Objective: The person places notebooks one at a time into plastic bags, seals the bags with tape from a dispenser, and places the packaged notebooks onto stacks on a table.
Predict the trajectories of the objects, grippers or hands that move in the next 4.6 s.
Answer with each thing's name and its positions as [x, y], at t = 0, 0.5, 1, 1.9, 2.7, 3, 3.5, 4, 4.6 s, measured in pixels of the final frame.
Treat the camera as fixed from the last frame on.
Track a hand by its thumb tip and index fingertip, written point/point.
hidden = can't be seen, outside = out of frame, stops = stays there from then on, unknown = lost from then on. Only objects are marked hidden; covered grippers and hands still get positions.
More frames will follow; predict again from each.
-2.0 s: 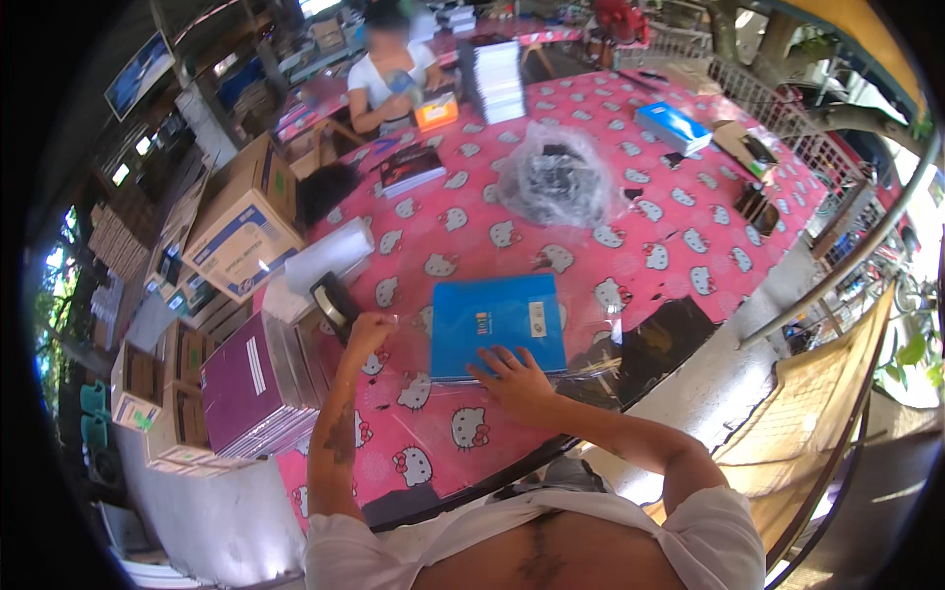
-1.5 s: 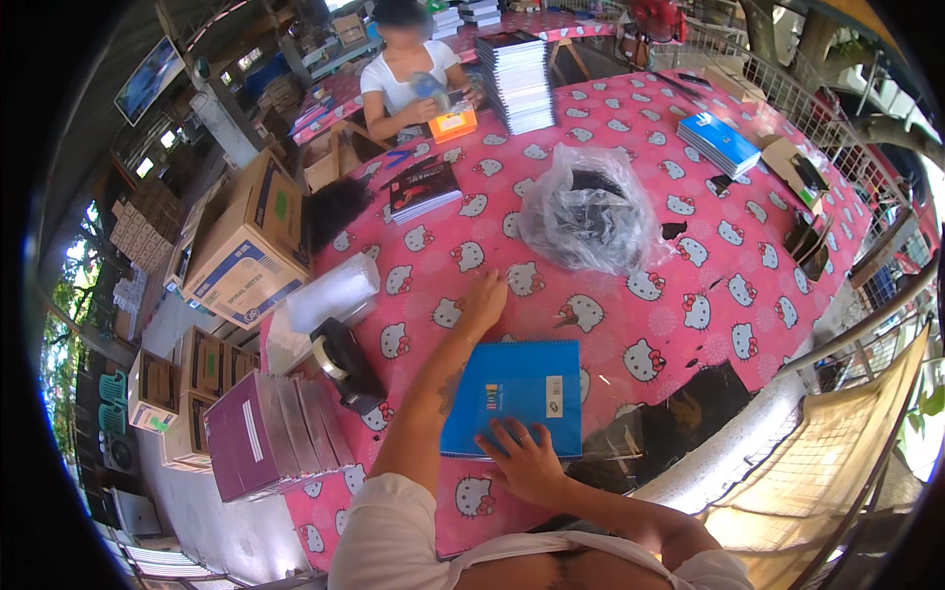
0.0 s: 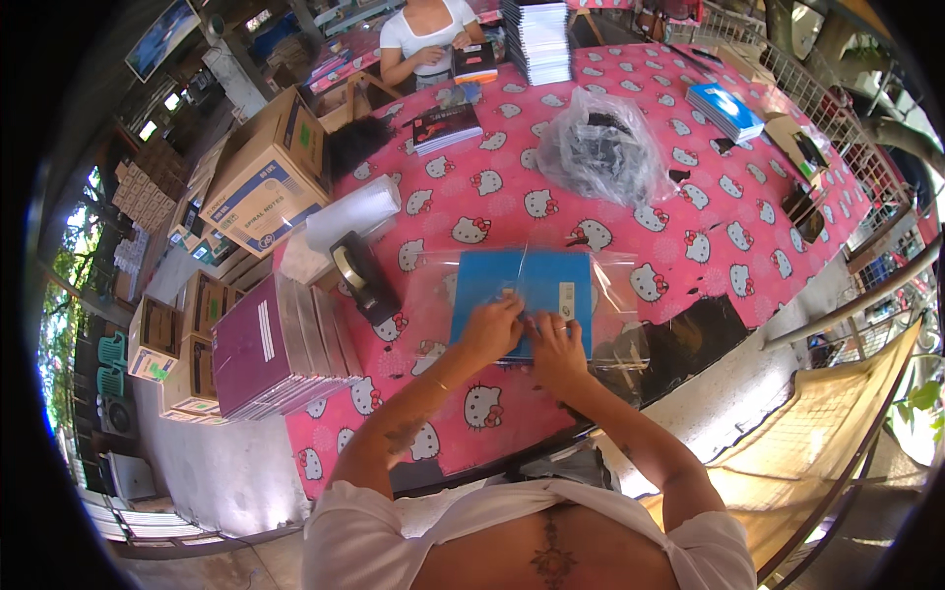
clear plastic wrapping: [523, 304] [524, 305] [523, 301] [523, 303] [515, 300] [516, 304] [517, 322] stops
left hand: [513, 315]/[523, 293] [517, 323]/[520, 295] [368, 296]/[370, 298] [404, 315]/[395, 319] [500, 371]/[493, 379] [517, 349]/[507, 350] [486, 357]/[470, 339] [528, 424]/[507, 389] [485, 380]/[469, 369]
right hand: [526, 366]/[530, 321] [527, 368]/[527, 323] [533, 364]/[532, 320] [528, 365]/[525, 323] [511, 236]/[525, 227] [530, 263]/[541, 254] [577, 340]/[580, 315] [578, 401]/[574, 365] [579, 350]/[584, 328]

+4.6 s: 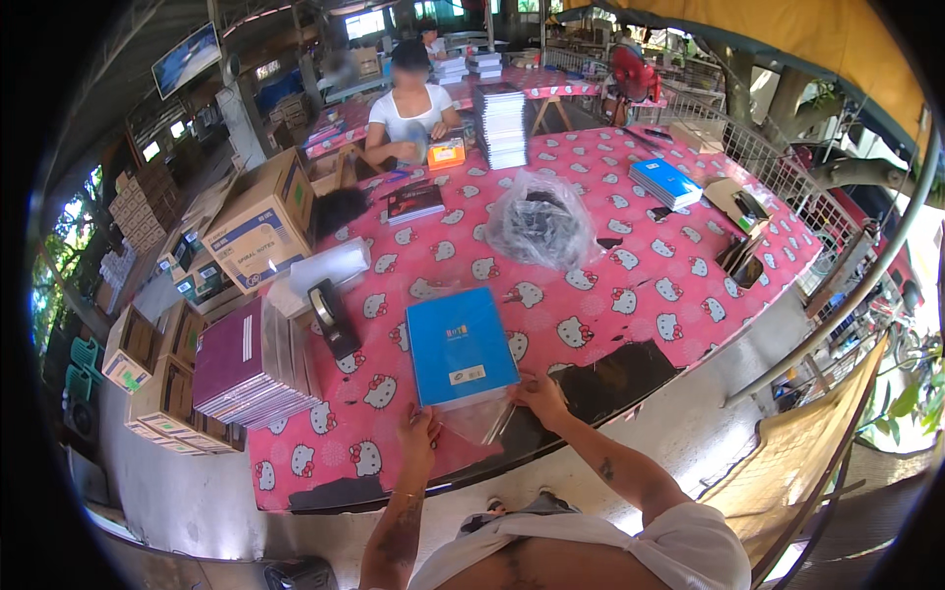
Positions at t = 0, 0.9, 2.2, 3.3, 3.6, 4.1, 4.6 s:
stack of notebooks with blue cover: [461, 347] [461, 347] [461, 346] [456, 337] [459, 345] [449, 329] [395, 332]
clear plastic wrapping: [464, 363] [464, 358] [462, 342] [454, 332] [456, 338] [450, 320] [388, 318]
left hand: [426, 409]/[416, 403] [481, 419]/[483, 402] [336, 340]/[337, 338] [467, 377]/[437, 329] [427, 337]/[412, 333] [419, 366]/[383, 347] [385, 374]/[346, 343]
right hand: [511, 388]/[518, 371] [506, 416]/[501, 397] [492, 384]/[516, 330] [481, 387]/[498, 330] [483, 335]/[500, 316] [479, 349]/[488, 311] [434, 322]/[431, 285]

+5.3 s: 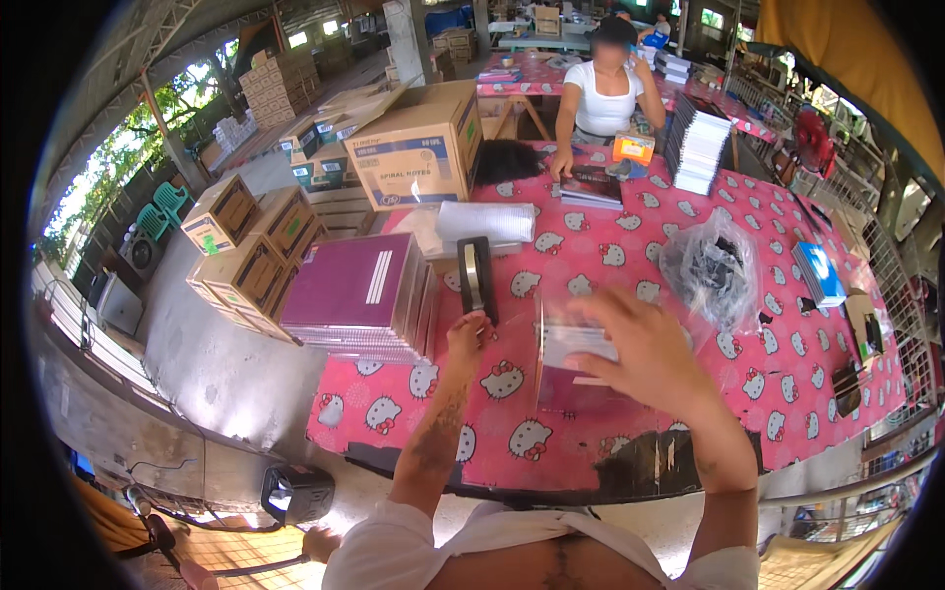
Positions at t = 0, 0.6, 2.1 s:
stack of notebooks with blue cover: [588, 364] [601, 368] [612, 373]
clear plastic wrapping: [588, 350] [600, 351] [614, 359]
left hand: [473, 308]/[475, 308] [549, 296]/[559, 281] [609, 329]/[614, 275]
right hand: [575, 359]/[582, 321] [592, 355]/[592, 317] [654, 369]/[647, 328]

